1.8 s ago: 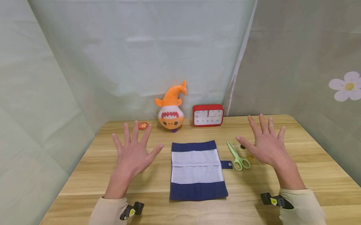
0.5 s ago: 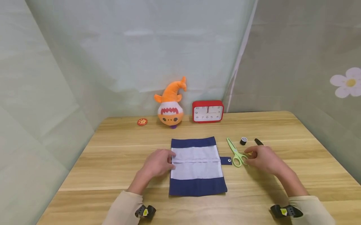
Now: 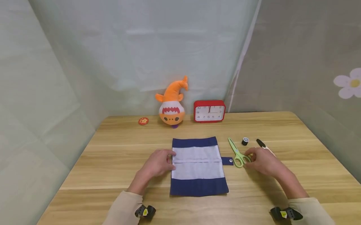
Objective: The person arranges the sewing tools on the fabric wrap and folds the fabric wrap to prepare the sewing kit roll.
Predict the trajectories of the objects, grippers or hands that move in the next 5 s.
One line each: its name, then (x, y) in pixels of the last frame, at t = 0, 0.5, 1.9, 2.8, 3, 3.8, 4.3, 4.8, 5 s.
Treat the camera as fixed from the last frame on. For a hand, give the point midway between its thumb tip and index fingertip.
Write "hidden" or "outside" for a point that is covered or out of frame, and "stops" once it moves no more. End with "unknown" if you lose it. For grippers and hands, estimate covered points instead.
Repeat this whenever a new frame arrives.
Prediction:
light green scissors: (238, 153) (238, 153) (237, 148) (229, 141) (223, 141) (211, 144) (206, 145) (202, 146) (201, 146)
right hand: (239, 162) (239, 161) (240, 151) (234, 144) (229, 143) (217, 140) (212, 139) (206, 138) (204, 137)

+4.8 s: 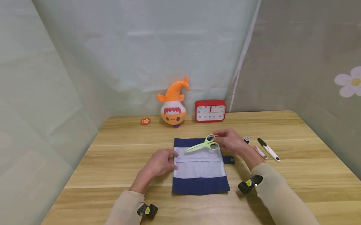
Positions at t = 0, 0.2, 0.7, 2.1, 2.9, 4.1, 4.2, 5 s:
light green scissors: (204, 145) (202, 145) (200, 146) (190, 150) (190, 150) (184, 150) (184, 151) (182, 157)
right hand: (207, 137) (205, 137) (201, 137) (189, 135) (193, 145) (185, 141) (185, 141) (180, 145)

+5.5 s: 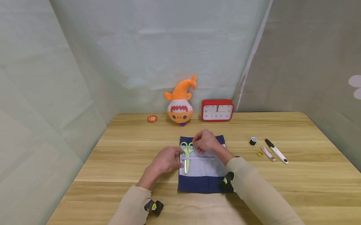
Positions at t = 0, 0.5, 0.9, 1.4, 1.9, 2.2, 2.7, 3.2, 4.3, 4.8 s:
black thread spool: (253, 141) (253, 141) (253, 141) (253, 141) (253, 141) (253, 141) (253, 141) (253, 141) (249, 139) (243, 137)
left hand: (177, 160) (177, 161) (177, 161) (177, 161) (177, 160) (180, 157) (188, 159) stops
right hand: (187, 144) (186, 145) (187, 147) (186, 147) (203, 134) (227, 130) (250, 135) (247, 139) (245, 138) (239, 136)

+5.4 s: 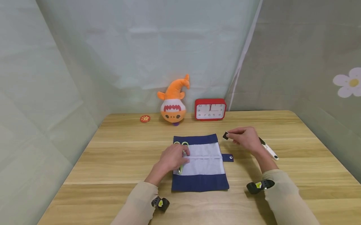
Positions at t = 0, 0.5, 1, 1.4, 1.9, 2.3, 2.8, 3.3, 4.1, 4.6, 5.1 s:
black thread spool: (226, 136) (210, 137) (199, 144) (195, 148) (193, 150) stops
right hand: (222, 134) (205, 135) (194, 143) (190, 147) (189, 149) (188, 149) stops

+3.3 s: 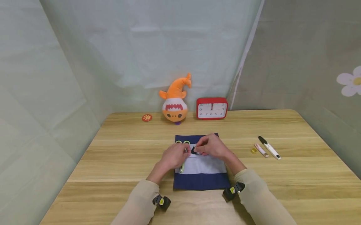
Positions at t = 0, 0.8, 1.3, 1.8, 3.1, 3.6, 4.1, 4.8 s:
right hand: (189, 150) (189, 149) (188, 148) (187, 150) (187, 154) (187, 156) stops

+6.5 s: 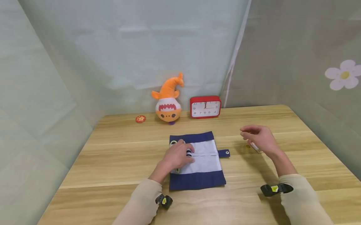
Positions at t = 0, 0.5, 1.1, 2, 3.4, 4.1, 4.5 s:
white thread snips with black cap: (263, 143) (263, 143) (263, 143) (263, 141) (230, 127) (209, 140) (205, 142)
right hand: (236, 132) (263, 142) (263, 152) (263, 147) (235, 125) (211, 132) (206, 132)

